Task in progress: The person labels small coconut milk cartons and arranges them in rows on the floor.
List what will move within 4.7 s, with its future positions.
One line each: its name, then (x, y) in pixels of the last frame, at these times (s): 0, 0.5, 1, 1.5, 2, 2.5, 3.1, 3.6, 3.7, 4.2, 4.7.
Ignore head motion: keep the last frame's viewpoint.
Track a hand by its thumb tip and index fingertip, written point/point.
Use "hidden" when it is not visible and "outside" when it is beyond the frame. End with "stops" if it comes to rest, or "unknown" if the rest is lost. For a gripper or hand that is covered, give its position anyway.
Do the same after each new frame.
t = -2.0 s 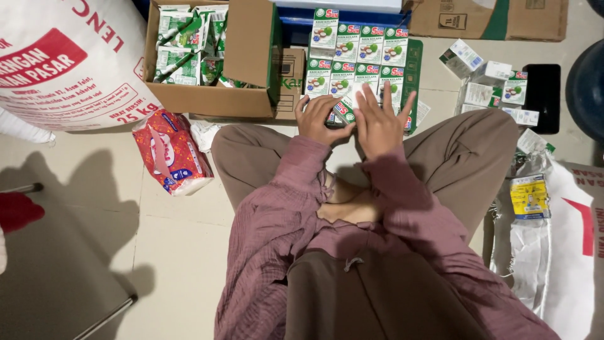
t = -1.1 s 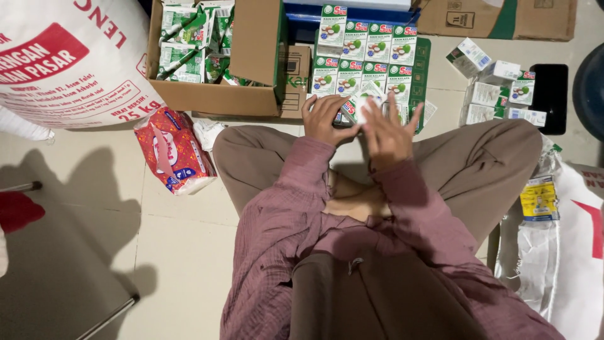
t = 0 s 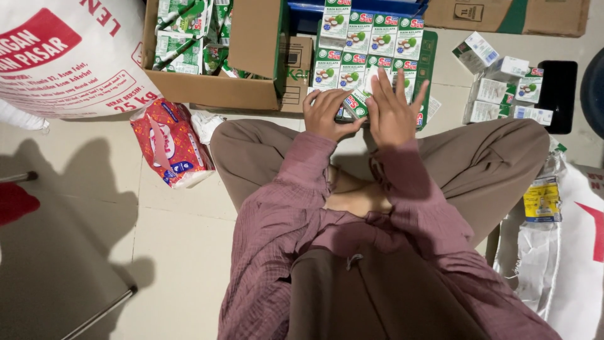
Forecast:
small folded white tissue: hidden hidden hidden (364, 93) (347, 97) (351, 91) (378, 98) (372, 79) (379, 82) (357, 97) (354, 101)
left hand: (364, 118)/(353, 91) (363, 118)/(353, 92) (363, 116)/(353, 92) (360, 114)/(352, 92) (354, 109)/(346, 94) (355, 107)/(347, 98) (366, 118)/(352, 96) (363, 117)/(351, 96) (364, 117)/(351, 97) (354, 117)/(349, 99) (348, 109)/(347, 101)
right hand: (366, 98)/(372, 77) (357, 109)/(370, 78) (354, 111)/(368, 81) (350, 117)/(356, 93) (336, 118)/(343, 91) (343, 108)/(351, 85) (359, 123)/(370, 96) (362, 101)/(372, 75) (367, 105)/(374, 81) (339, 129)/(352, 94) (337, 132)/(346, 101)

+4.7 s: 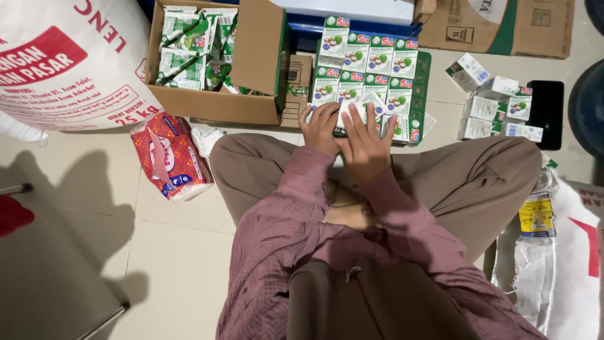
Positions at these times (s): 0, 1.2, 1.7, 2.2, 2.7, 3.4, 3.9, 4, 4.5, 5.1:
small folded white tissue: (350, 112) (362, 125) (376, 120) (376, 111) (375, 103) (370, 125) (361, 131) (353, 138) (360, 129) (357, 126)
left hand: (344, 120)/(343, 112) (359, 130)/(349, 107) (362, 129)/(348, 108) (362, 128)/(349, 107) (363, 129)/(348, 108) (363, 130)/(349, 109) (360, 131)/(348, 109) (360, 130)/(349, 109) (365, 135)/(348, 109) (359, 130)/(350, 108)
right hand: (334, 142)/(343, 113) (353, 150)/(357, 127) (373, 132)/(374, 117) (365, 114)/(373, 88) (390, 107)/(372, 100) (379, 127)/(368, 121) (376, 129)/(360, 129) (371, 134)/(350, 135) (373, 126)/(354, 127) (358, 128)/(349, 130)

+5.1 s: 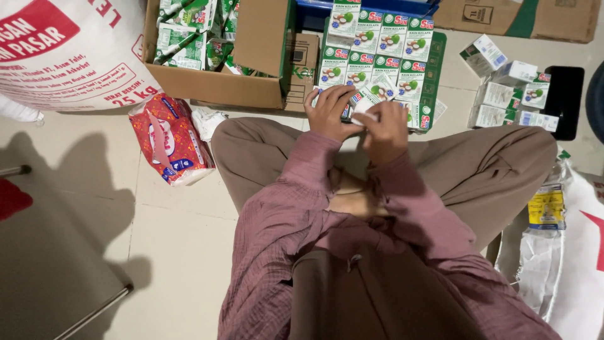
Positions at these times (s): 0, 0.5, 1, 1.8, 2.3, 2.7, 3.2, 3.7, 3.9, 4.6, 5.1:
small folded white tissue: (364, 111) (383, 74) (381, 78) (363, 109) (432, 93) (398, 89) (378, 106) (374, 108) (384, 105) (368, 103) (369, 103)
left hand: (366, 116)/(358, 92) (371, 115)/(357, 92) (370, 115)/(356, 92) (371, 117)/(356, 93) (367, 117)/(369, 98) (368, 115)/(361, 89) (368, 115)/(363, 92) stops
right hand: (366, 113)/(356, 115) (391, 82)/(377, 77) (388, 88)/(374, 80) (372, 112)/(358, 112) (430, 98)/(431, 86) (405, 99)/(390, 95) (390, 111)/(374, 112) (370, 114)/(368, 114) (388, 108)/(376, 110) (376, 108)/(364, 107) (378, 107)/(363, 106)

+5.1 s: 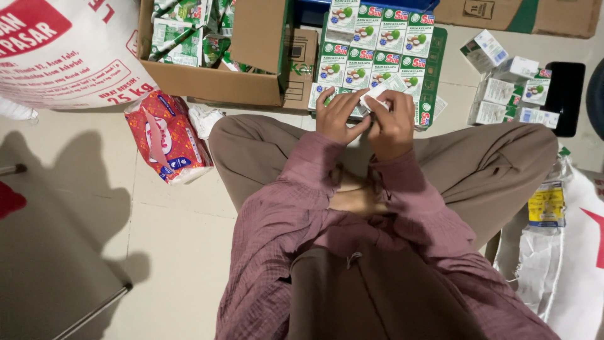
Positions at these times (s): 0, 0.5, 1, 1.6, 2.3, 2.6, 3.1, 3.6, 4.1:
small folded white tissue: (371, 100) (390, 91) (394, 79) (367, 100) (371, 96) (390, 105) (400, 79) (412, 87) (370, 103)
left hand: (371, 114)/(368, 90) (373, 113)/(368, 90) (373, 113)/(368, 89) (370, 116)/(363, 95) (369, 116)/(365, 95) (371, 115)/(368, 93) (371, 115)/(368, 93) (361, 112)/(370, 90) (365, 115)/(348, 78)
right hand: (380, 103)/(365, 102) (402, 98)/(384, 90) (402, 91)/(386, 85) (371, 101)/(359, 100) (381, 102)/(367, 101) (406, 107)/(384, 110) (407, 89)/(393, 79) (419, 91)/(414, 81) (382, 109)/(363, 108)

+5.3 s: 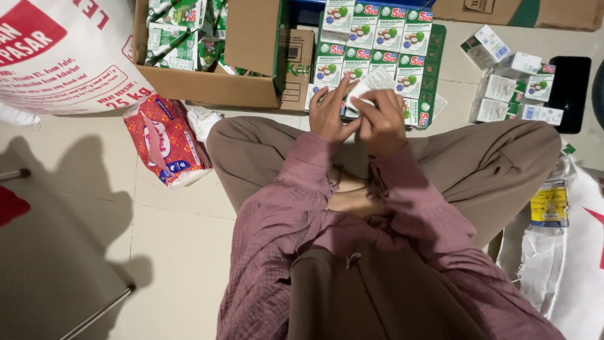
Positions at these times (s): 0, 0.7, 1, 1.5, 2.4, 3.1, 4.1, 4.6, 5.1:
small green and white coconut milk carton: (372, 88) (372, 89) (369, 94) (369, 93) (375, 91) (374, 107) (371, 98) (374, 99) (377, 99)
small folded white tissue: (359, 97) (366, 102) (367, 85) (379, 77) (396, 86) (395, 100) (387, 96) (398, 106) (395, 91)
left hand: (363, 112)/(347, 75) (365, 113)/(348, 75) (368, 110)/(348, 75) (370, 111)/(358, 81) (371, 111)/(360, 83) (372, 121)/(360, 92) (373, 116)/(358, 80) stops
right hand: (363, 104)/(353, 103) (375, 106)/(359, 109) (375, 93)/(359, 91) (387, 85)/(372, 82) (406, 92)/(394, 88) (394, 104)/(394, 100) (404, 98)/(386, 102) (414, 102)/(394, 111) (406, 92)/(385, 97)

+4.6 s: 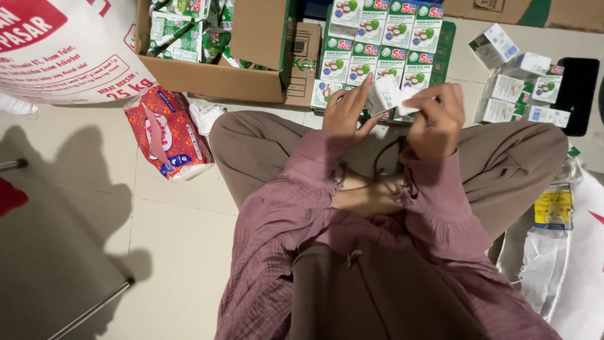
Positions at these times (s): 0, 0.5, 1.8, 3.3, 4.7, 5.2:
small green and white coconut milk carton: (383, 96) (386, 96) (386, 99) (387, 103) (372, 101) (377, 101)
small folded white tissue: (408, 105) (406, 89) (397, 111) (411, 114) (373, 94) (376, 96)
right hand: (425, 101)/(404, 110) (417, 90)/(396, 95) (407, 115)/(388, 109) (425, 106)/(407, 116) (386, 96)/(375, 93) (393, 96)/(377, 94)

